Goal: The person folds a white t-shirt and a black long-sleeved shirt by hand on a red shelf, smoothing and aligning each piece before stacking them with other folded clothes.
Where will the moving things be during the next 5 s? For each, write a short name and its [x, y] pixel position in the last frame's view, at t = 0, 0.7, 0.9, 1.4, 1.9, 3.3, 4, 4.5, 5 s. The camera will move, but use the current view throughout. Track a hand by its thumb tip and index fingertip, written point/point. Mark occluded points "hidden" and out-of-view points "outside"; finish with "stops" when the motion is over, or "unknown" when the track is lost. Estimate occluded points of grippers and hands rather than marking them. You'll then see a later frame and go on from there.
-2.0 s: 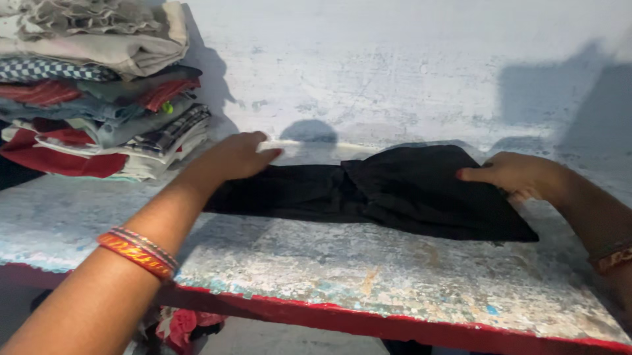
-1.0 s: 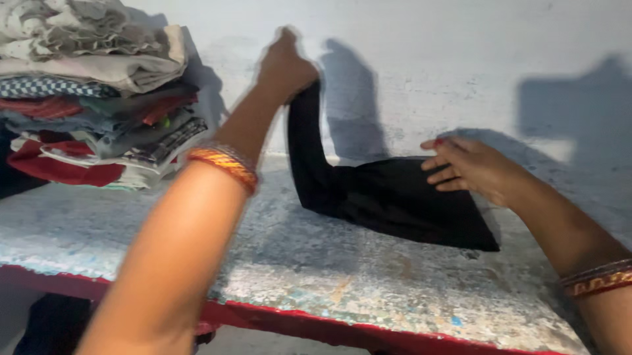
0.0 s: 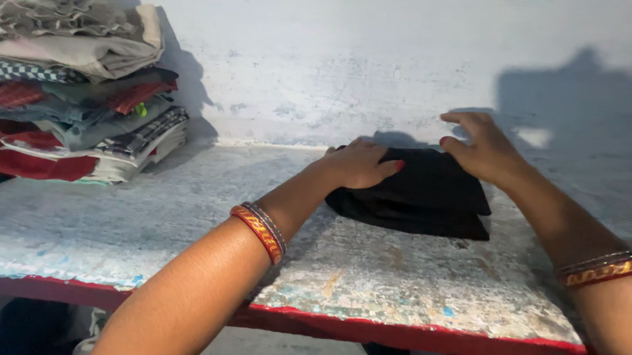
black long-sleeved shirt: [413, 191] [407, 188] [408, 192] [416, 192] [422, 199] outside outside outside outside
left hand: [401, 166]/[384, 149] [358, 199]/[371, 179] [391, 164]/[387, 139] [366, 163]/[341, 146] [351, 176]/[326, 139] outside outside outside [5, 24]/outside
right hand: [441, 141]/[444, 116] [447, 168]/[450, 153] [439, 129]/[437, 105] [445, 147]/[463, 140] [454, 191]/[472, 181] outside outside outside [29, 38]/[12, 6]

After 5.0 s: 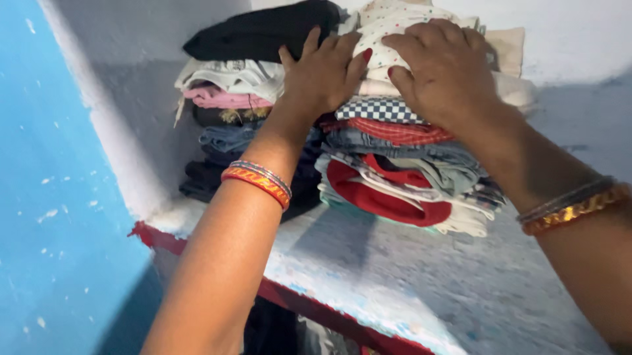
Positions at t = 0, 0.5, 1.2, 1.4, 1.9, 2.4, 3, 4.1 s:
left hand: [363, 60]/[353, 34] [336, 100]/[324, 62] [386, 72]/[380, 41] [389, 57]/[377, 39] [388, 63]/[379, 31] [373, 65]/[364, 36] [388, 90]/[375, 26] [376, 114]/[364, 41]
right hand: [392, 75]/[391, 44] [384, 94]/[387, 48] [409, 69]/[418, 42] [413, 93]/[402, 47] [406, 51]/[405, 37] [384, 107]/[380, 81] [409, 65]/[412, 52] [391, 95]/[389, 75]

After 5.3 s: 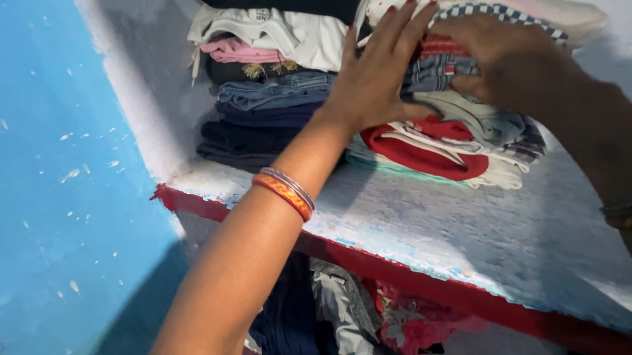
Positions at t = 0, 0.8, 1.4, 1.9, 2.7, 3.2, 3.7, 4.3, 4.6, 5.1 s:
left hand: [426, 115]/[426, 11] [414, 94]/[422, 27] [419, 86]/[422, 16] [406, 119]/[435, 33] [400, 106]/[434, 35] [396, 106]/[432, 35] [396, 112]/[427, 38] [321, 9]/outside [255, 63]/[308, 33] [261, 60]/[318, 14]
right hand: [451, 87]/[438, 28] [445, 97]/[433, 60] [438, 144]/[433, 116] [471, 117]/[465, 100] [455, 126]/[456, 116] [428, 134]/[425, 123] [425, 140]/[427, 117] outside [554, 52]/[488, 17] [596, 48]/[504, 4]

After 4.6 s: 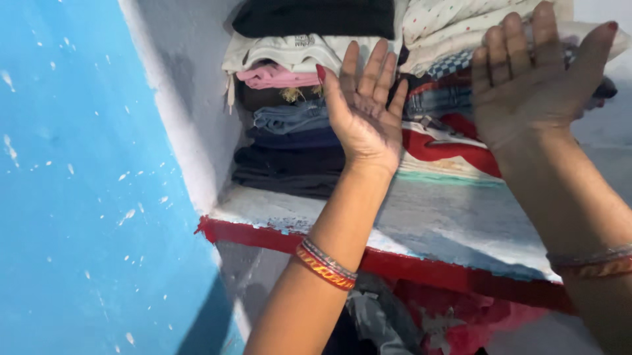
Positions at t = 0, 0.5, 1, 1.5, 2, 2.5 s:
left hand: [320, 73]/[356, 39] [320, 70]/[364, 21] [311, 42]/outside [328, 53]/outside [322, 52]/outside [320, 59]/[379, 1]
right hand: [624, 22]/[538, 0] outside outside outside outside outside

